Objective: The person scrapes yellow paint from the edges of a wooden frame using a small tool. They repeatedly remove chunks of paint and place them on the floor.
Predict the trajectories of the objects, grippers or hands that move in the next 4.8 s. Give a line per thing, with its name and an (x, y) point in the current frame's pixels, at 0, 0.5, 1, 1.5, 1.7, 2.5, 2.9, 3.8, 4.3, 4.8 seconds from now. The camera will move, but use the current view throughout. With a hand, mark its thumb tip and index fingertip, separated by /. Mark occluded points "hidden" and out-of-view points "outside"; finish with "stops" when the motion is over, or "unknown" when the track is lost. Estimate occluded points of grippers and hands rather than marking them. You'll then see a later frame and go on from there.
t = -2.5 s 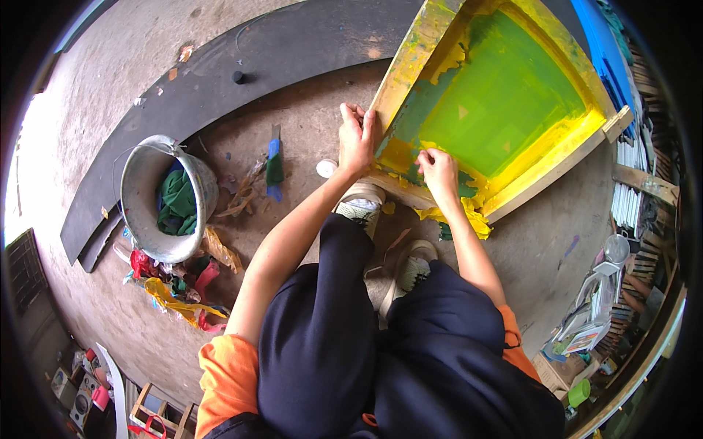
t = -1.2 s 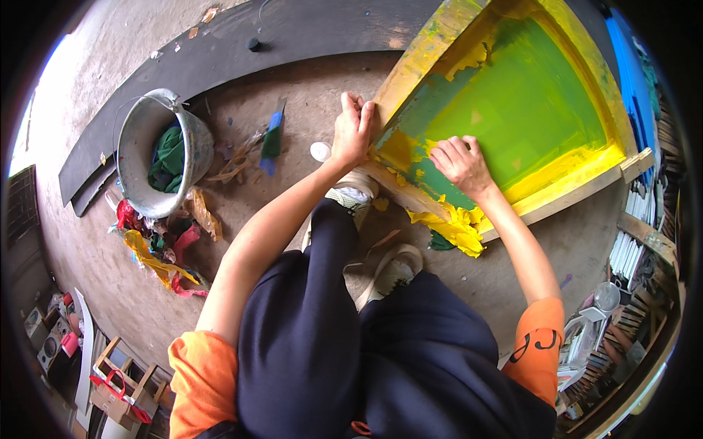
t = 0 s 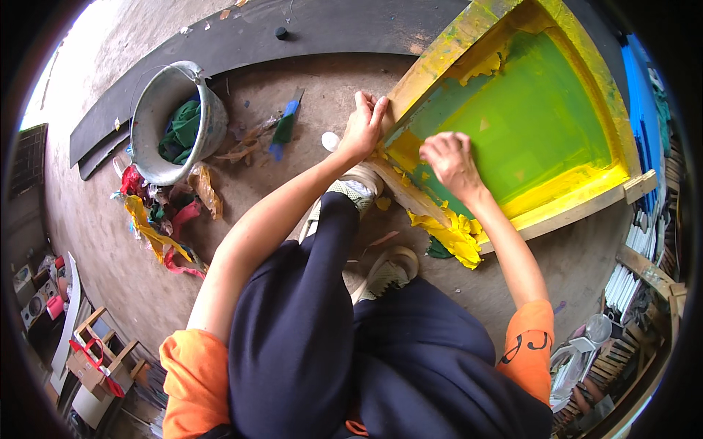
right hand: (432, 157)/(425, 149) (418, 164)/(413, 156) (426, 171)/(420, 166) (420, 168)/(415, 161) (419, 167)/(415, 159) (424, 171)/(418, 164) (420, 172)/(410, 163) (416, 165)/(413, 158) (412, 155)/(411, 151) (418, 120)/(426, 118)

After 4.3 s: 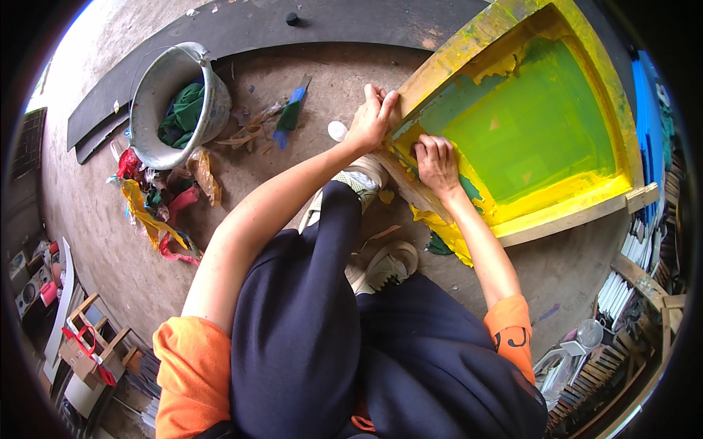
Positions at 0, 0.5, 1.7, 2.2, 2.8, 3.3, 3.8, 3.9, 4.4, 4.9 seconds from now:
right hand: (419, 150)/(418, 146) (427, 115)/(436, 114) (426, 183)/(423, 172) (420, 169)/(424, 166) (424, 175)/(428, 168) (422, 171)/(426, 168) (409, 170)/(413, 165) (419, 171)/(421, 166) (423, 175)/(425, 168) (419, 162)/(424, 157)

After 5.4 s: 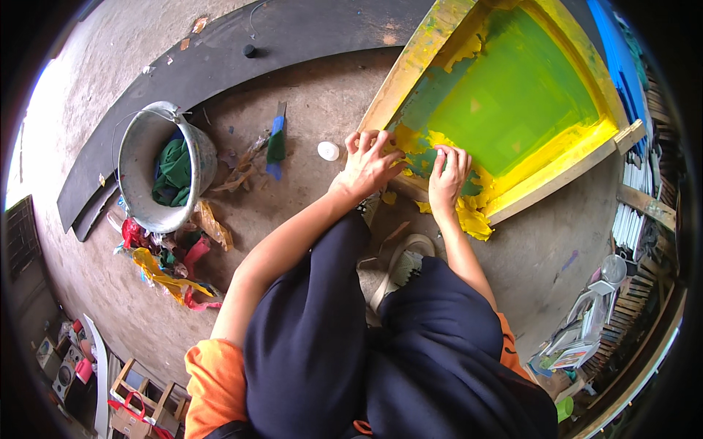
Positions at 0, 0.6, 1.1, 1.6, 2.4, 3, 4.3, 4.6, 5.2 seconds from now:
left hand: (399, 164)/(400, 154) (403, 154)/(397, 145) (384, 151)/(385, 138) (394, 143)/(401, 136) (388, 142)/(396, 136) (405, 140)/(408, 131) (399, 140)/(410, 133) (394, 141)/(409, 133) (393, 146)/(408, 137)
right hand: (441, 152)/(441, 149) (452, 169)/(450, 166) stops

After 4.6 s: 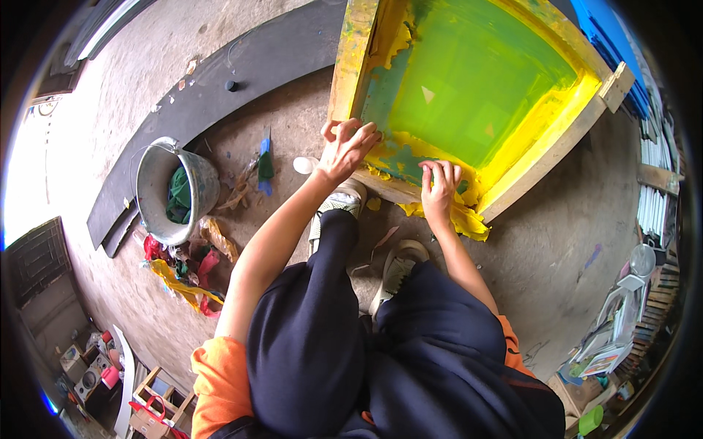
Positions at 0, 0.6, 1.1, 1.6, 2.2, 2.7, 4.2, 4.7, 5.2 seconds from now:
left hand: (368, 147)/(380, 137) (367, 152)/(380, 141) (361, 155)/(370, 140) (358, 139)/(374, 132) (346, 153)/(361, 142) (358, 151)/(363, 135) (373, 151)/(377, 141) (368, 147)/(371, 139) (357, 164)/(356, 156)
right hand: (426, 168)/(424, 166) (426, 167)/(424, 165) (424, 167)/(423, 165) (424, 167)/(424, 166) (424, 167)/(423, 165) (425, 167)/(423, 165) (423, 169)/(423, 167) (425, 169)/(423, 168) (411, 169)/(410, 164)

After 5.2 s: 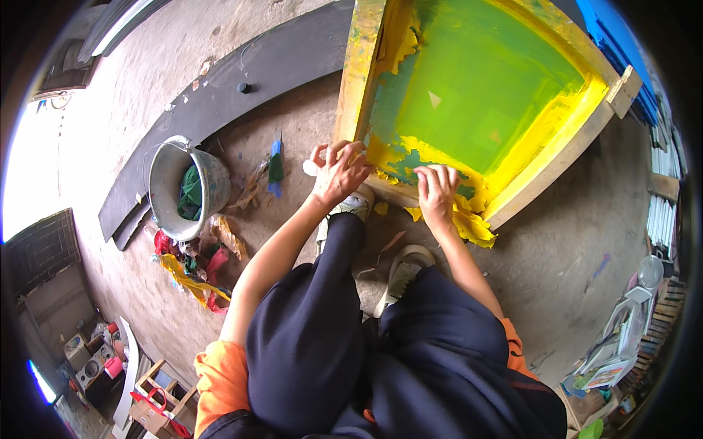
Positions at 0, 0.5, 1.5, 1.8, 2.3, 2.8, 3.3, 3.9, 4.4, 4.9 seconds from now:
left hand: (367, 168)/(366, 161) (358, 147)/(335, 126) (362, 149)/(341, 128) stops
right hand: (420, 175)/(419, 170) (393, 158)/(388, 142) (395, 149)/(396, 141) (391, 143)/(393, 137) (385, 153)/(385, 146) (393, 162)/(386, 148) (390, 157)/(384, 139) (386, 143)/(388, 136) (386, 145)/(386, 138) (403, 159)/(389, 139)

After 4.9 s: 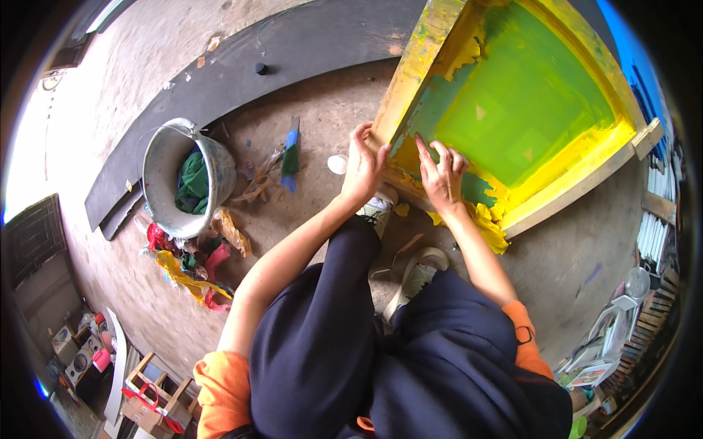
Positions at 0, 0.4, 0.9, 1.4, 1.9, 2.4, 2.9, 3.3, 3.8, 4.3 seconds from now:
right hand: (427, 162)/(417, 141) (425, 165)/(412, 148) (421, 169)/(412, 155) (418, 154)/(424, 149) (417, 152)/(418, 150) (416, 156)/(415, 153) (417, 153)/(423, 147) (416, 156)/(418, 152) (422, 155)/(425, 149) (412, 149)/(416, 147)

